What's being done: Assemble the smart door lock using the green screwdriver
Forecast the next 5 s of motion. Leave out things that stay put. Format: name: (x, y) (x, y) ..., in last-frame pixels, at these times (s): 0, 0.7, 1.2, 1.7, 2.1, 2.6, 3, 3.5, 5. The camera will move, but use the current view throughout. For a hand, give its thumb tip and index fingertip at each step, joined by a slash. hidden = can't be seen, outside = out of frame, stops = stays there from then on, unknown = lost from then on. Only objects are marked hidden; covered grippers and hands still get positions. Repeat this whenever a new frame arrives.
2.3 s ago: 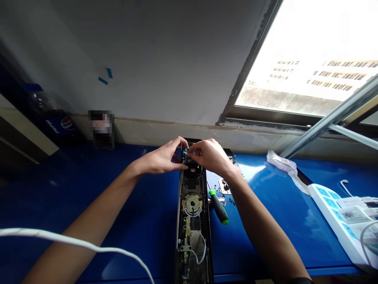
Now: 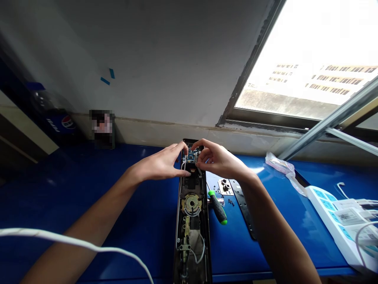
left hand: (191, 174)/(188, 158) (194, 176)/(187, 158) (194, 177)/(186, 165) (194, 176)/(185, 168) (192, 176)/(191, 169) (192, 177)/(192, 171) (192, 176)/(193, 170) (192, 176)/(193, 170) (221, 184)/(225, 185)
right hand: (198, 165)/(191, 152) (201, 168)/(194, 154) (194, 164)/(184, 154) (194, 164)/(181, 154) (195, 168)/(193, 165) (197, 175)/(192, 173) (198, 174)/(193, 174) (197, 173)/(191, 174) (229, 190)/(226, 187)

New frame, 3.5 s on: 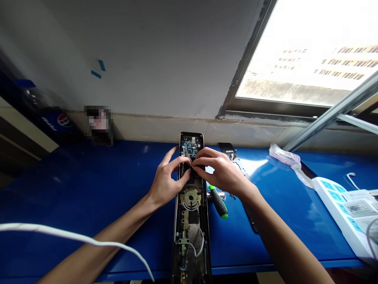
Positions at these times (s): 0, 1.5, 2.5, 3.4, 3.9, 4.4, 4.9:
green and black screwdriver: (217, 201) (217, 201) (217, 201) (217, 201) (217, 201) (219, 176) (243, 150)
left hand: (190, 170)/(192, 165) (221, 177)/(225, 179) (197, 170)/(205, 166) (181, 173)/(189, 163) (186, 177)/(196, 172) (191, 197)/(201, 204) (210, 176)/(216, 182)
right hand: (195, 167)/(189, 168) (230, 183)/(227, 180) (227, 175)/(224, 175) (191, 199)/(192, 205) (213, 183)/(216, 186) (217, 179)/(218, 174) (238, 146)/(243, 139)

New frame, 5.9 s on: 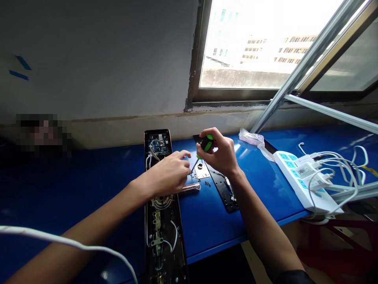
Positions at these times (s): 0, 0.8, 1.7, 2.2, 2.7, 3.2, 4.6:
green and black screwdriver: (205, 146) (175, 111) (175, 111) (164, 117) (169, 114) (159, 113) (118, 123)
small black screw: hidden (148, 159) (146, 160) (147, 164) (144, 164) (141, 164) hidden
left hand: (188, 175)/(186, 182) (159, 173)/(156, 163) (154, 165)/(156, 161) (154, 168)/(157, 164) (152, 167)/(154, 164) (150, 167)/(153, 165) (149, 169)/(149, 157)
right hand: (199, 147)/(201, 140) (170, 105)/(174, 93) (170, 107)/(173, 93) (155, 116)/(167, 99) (162, 107)/(173, 98) (153, 118)/(157, 78) (132, 136)/(109, 96)

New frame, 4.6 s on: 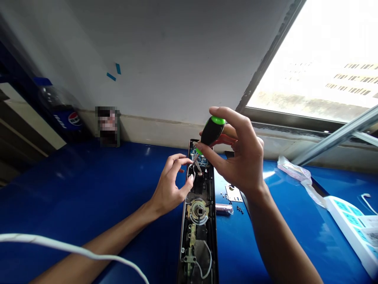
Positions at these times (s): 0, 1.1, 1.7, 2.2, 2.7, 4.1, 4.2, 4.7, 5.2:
green and black screwdriver: (209, 135) (211, 142) (216, 144) (211, 143) (211, 147) (245, 139) (292, 133) (236, 161) (252, 151)
left hand: (192, 177)/(194, 165) (193, 176)/(193, 163) (193, 177)/(193, 163) (193, 177)/(193, 163) (193, 177)/(193, 162) (189, 175)/(191, 159) (190, 174)/(194, 159) (227, 195)/(229, 194) (208, 177)/(223, 173)
right hand: (204, 146)/(211, 111) (224, 136)/(208, 115) (212, 146)/(213, 123) (220, 141)/(207, 116) (211, 148)/(208, 126) (234, 147)/(249, 108) (270, 141)/(314, 95) (232, 165)/(229, 152) (244, 151)/(243, 135)

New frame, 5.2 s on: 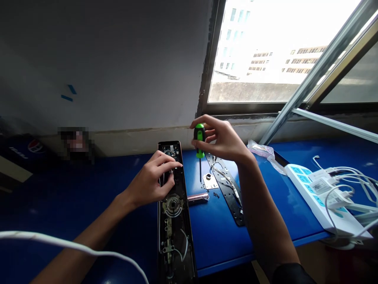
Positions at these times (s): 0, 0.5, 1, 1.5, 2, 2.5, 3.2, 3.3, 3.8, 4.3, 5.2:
green and black screwdriver: (200, 144) (200, 128) (199, 128) (191, 133) (189, 134) (183, 141) (177, 147) (177, 147) (177, 147) (163, 157) (168, 156)
small black screw: (201, 182) (172, 171) (171, 171) (170, 175) (169, 175) hidden hidden hidden hidden hidden hidden
left hand: (173, 174)/(185, 167) (179, 176)/(181, 177) (178, 177)/(177, 176) (179, 180)/(175, 181) (179, 180)/(175, 182) (171, 175)/(174, 168) (170, 177)/(175, 172) (170, 177)/(175, 172) (170, 178)/(175, 171) (171, 179)/(170, 152) (176, 181)/(174, 156)
right hand: (193, 145)/(191, 131) (194, 124)/(202, 105) (192, 125)/(200, 107) (185, 135)/(189, 109) (181, 141)/(187, 107) (178, 151)/(175, 121) (174, 155)/(167, 131) (174, 154)/(167, 131) (175, 155)/(166, 133) (168, 162)/(149, 142) (172, 157)/(158, 141)

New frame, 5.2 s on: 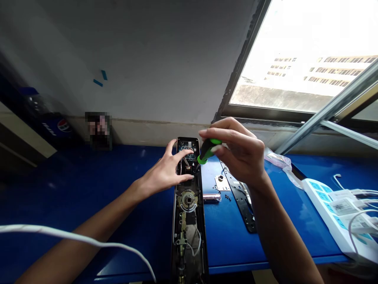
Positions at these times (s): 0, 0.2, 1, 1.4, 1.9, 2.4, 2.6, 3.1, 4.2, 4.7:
green and black screwdriver: (208, 151) (208, 151) (216, 150) (217, 149) (210, 148) (211, 148) (211, 146) (230, 149) (223, 149) (239, 132)
small black screw: hidden hidden hidden hidden hidden hidden hidden hidden (217, 181) (203, 171)
left hand: (194, 177)/(193, 152) (193, 177)/(193, 152) (193, 176)/(193, 152) (193, 176)/(193, 152) (193, 176)/(193, 152) (193, 176)/(194, 152) (193, 177)/(195, 151) (205, 168)/(213, 159) (204, 181)/(211, 175) (204, 176)/(205, 176)
right hand: (209, 152)/(202, 133) (207, 156)/(204, 134) (209, 157)/(211, 135) (210, 156)/(209, 135) (205, 156)/(203, 135) (207, 157)/(203, 138) (205, 155)/(202, 135) (224, 153)/(223, 138) (218, 151)/(218, 140) (232, 128)/(243, 112)

